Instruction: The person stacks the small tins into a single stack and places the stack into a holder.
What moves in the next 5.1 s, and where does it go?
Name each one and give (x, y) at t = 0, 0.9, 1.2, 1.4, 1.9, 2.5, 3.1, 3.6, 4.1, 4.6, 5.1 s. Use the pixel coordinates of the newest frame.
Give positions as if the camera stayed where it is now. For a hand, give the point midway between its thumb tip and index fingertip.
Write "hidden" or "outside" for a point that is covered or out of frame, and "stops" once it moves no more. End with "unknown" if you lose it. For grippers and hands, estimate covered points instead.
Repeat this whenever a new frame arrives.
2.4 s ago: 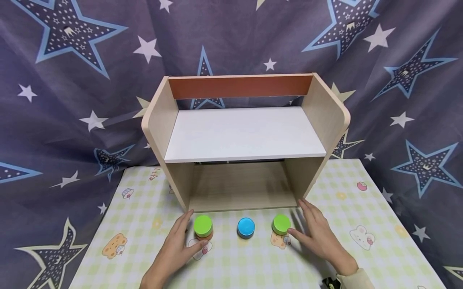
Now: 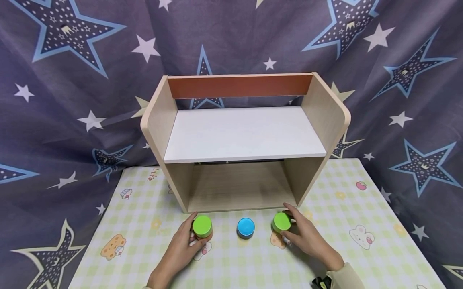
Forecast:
green round tin: (281, 222) (273, 222) (268, 221) (263, 221) (252, 224) (236, 225) (225, 222) (214, 219) (204, 220) stops
right hand: (275, 216) (267, 215) (261, 215) (256, 215) (245, 218) (229, 218) (216, 215) (206, 213) (196, 214) stops

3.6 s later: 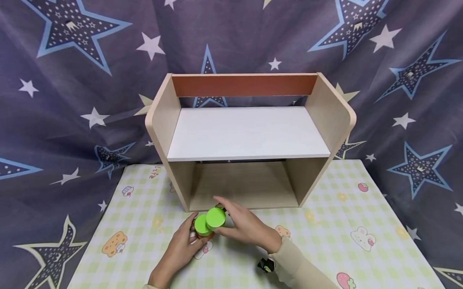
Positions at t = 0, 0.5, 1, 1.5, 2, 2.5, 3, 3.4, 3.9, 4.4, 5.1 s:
green round tin: (216, 218) (205, 219) stops
right hand: (208, 212) (198, 213) (195, 213) (194, 214) (201, 213) (216, 213) (233, 213) (239, 217) (241, 221) stops

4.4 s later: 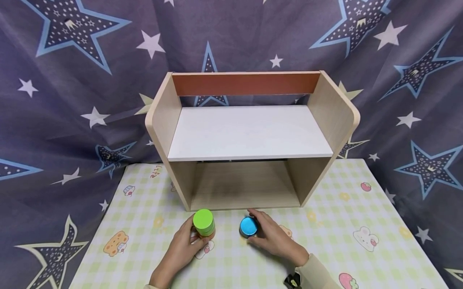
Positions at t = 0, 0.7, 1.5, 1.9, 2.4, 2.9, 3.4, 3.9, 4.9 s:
blue round tin: (248, 227) (248, 226) (248, 226) (246, 225) (244, 223) (239, 219) (230, 215) (221, 212) (203, 214)
right hand: (242, 223) (242, 222) (241, 221) (240, 219) (238, 218) (233, 214) (224, 209) (214, 207) (195, 209)

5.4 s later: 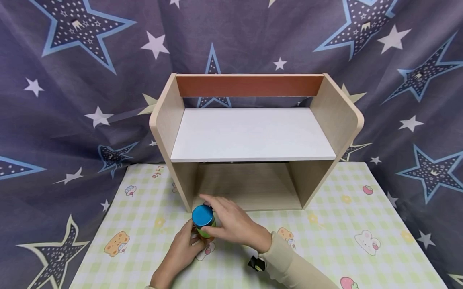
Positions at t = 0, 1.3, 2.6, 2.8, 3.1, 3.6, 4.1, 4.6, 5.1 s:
right hand: (195, 211) (210, 213) (211, 221) (208, 222) stops

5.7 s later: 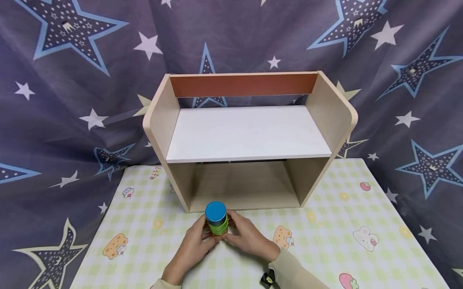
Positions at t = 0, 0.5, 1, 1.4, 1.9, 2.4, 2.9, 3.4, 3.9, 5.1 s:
green and orange tin pair: (219, 232) (231, 231) (240, 231) (244, 228) (246, 224) (247, 220) (248, 215) (250, 212) (251, 205) (251, 191)
green round tin: (218, 227) (230, 226) (240, 225) (244, 223) (247, 217) (247, 213) (249, 207) (251, 202) (251, 195) (251, 177)
blue round tin: (216, 214) (229, 212) (240, 211) (245, 207) (247, 202) (248, 197) (249, 190) (252, 183) (253, 175) (253, 155)
left hand: (215, 224) (226, 222) (236, 220) (238, 217) (239, 213) (240, 209) (240, 205) (241, 201) (242, 197) (241, 182)
right hand: (216, 221) (227, 220) (236, 221) (240, 218) (243, 214) (244, 210) (246, 206) (248, 201) (250, 197) (251, 183)

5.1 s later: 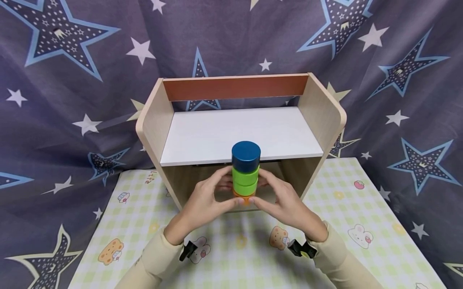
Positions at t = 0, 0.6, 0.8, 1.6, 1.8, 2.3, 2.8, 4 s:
green and orange tin pair: (245, 192) (244, 185) (245, 182) (244, 175) (244, 173) (245, 165) (244, 159) (243, 144)
green round tin: (245, 178) (245, 171) (245, 168) (245, 159) (244, 156) (245, 148) (244, 140) (242, 126)
blue round tin: (246, 157) (246, 148) (245, 145) (245, 135) (244, 132) (245, 122) (244, 114) (242, 102)
left hand: (235, 184) (234, 177) (234, 175) (233, 168) (233, 166) (234, 158) (234, 151) (232, 139)
right hand: (245, 184) (245, 178) (245, 176) (245, 168) (245, 165) (246, 158) (245, 151) (243, 139)

